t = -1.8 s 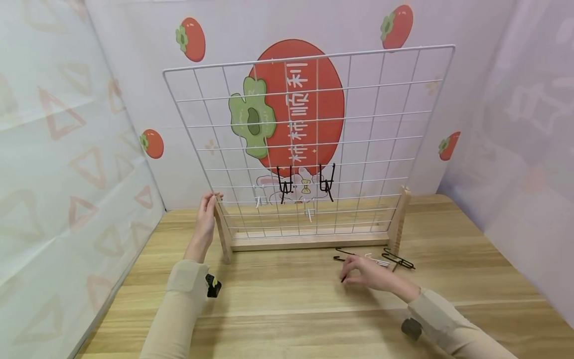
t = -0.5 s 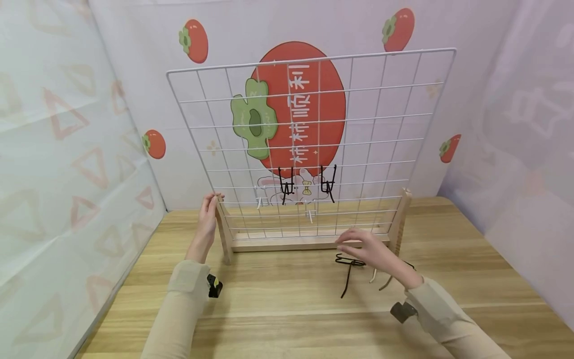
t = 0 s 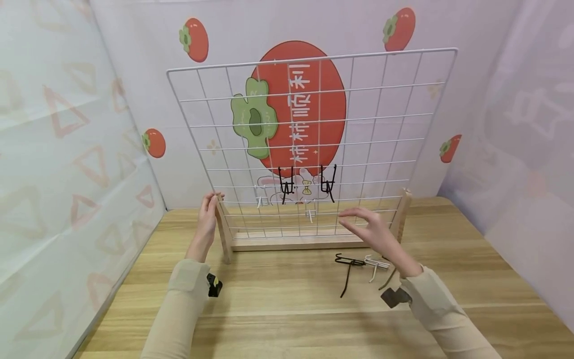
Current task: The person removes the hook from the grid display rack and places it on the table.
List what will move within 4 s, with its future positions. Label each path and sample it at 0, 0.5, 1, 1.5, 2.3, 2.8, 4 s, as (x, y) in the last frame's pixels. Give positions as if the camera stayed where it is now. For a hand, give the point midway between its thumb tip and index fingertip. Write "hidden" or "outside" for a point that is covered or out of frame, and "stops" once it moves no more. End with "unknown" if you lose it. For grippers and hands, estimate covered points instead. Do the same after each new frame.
right hand: (342, 221) (341, 206) (337, 196) (333, 197) (333, 186) (334, 182) (338, 176)

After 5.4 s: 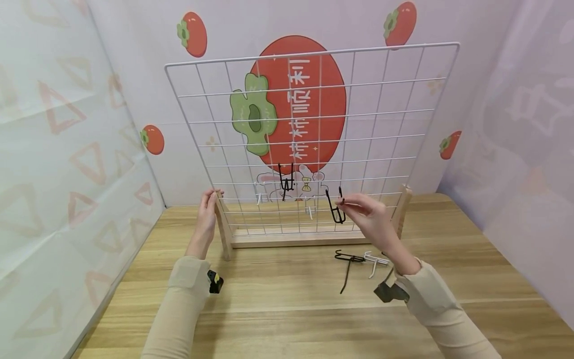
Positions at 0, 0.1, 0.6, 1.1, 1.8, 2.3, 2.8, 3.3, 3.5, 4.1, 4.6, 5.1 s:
black metal hook: (336, 207) (337, 210) (338, 221) (337, 233) (334, 249) (332, 253) (331, 257) (330, 256) (329, 258) (327, 261) (326, 264) (325, 267)
right hand: (341, 207) (341, 209) (342, 220) (338, 230) (332, 244) (328, 250) (327, 257) (326, 261) (326, 263) (323, 273) (319, 281) (318, 285)

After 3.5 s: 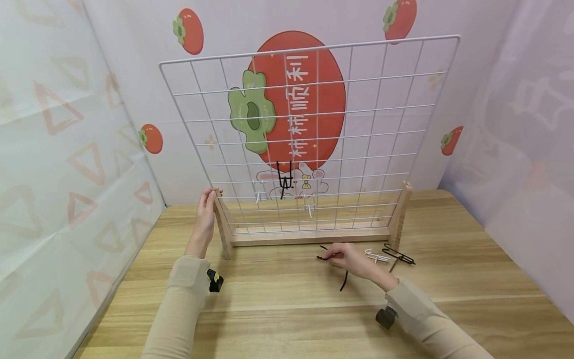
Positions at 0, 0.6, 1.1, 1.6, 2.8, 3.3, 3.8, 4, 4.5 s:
black metal hook: (329, 256) (327, 260) (325, 262) (324, 266) stops
right hand: (326, 262) (322, 271) (319, 279) (318, 284) (316, 248) (315, 232) (312, 220) (311, 218) (308, 217)

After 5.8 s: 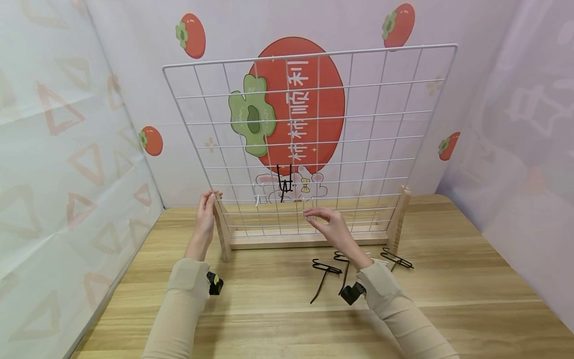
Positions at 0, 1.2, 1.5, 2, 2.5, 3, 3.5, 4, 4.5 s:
white metal hook: (308, 211) (307, 209) (307, 207) (308, 205) (307, 208) (305, 218) (303, 229) (301, 239) (301, 245)
right hand: (306, 218) (307, 212) (307, 209) (309, 207) (309, 210) (307, 220) (303, 231) (298, 241) (299, 244)

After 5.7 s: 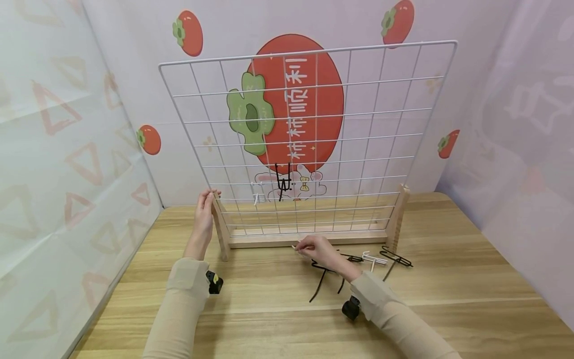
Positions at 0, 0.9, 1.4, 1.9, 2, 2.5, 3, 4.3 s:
white metal hook: (298, 249) (297, 253) (297, 256) (297, 261) stops
right hand: (297, 252) (296, 260) (295, 264) (295, 263) (295, 261) (294, 246) (291, 232) (285, 203)

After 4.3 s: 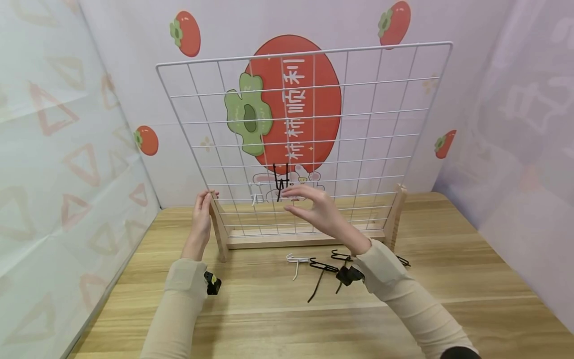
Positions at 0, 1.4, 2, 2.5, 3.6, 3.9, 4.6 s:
black metal hook: (281, 182) (282, 181) (281, 179) (281, 174) (277, 198) (277, 210) (274, 240)
right hand: (283, 203) (276, 201) (277, 197) (277, 191) (277, 218) (278, 230) (274, 255)

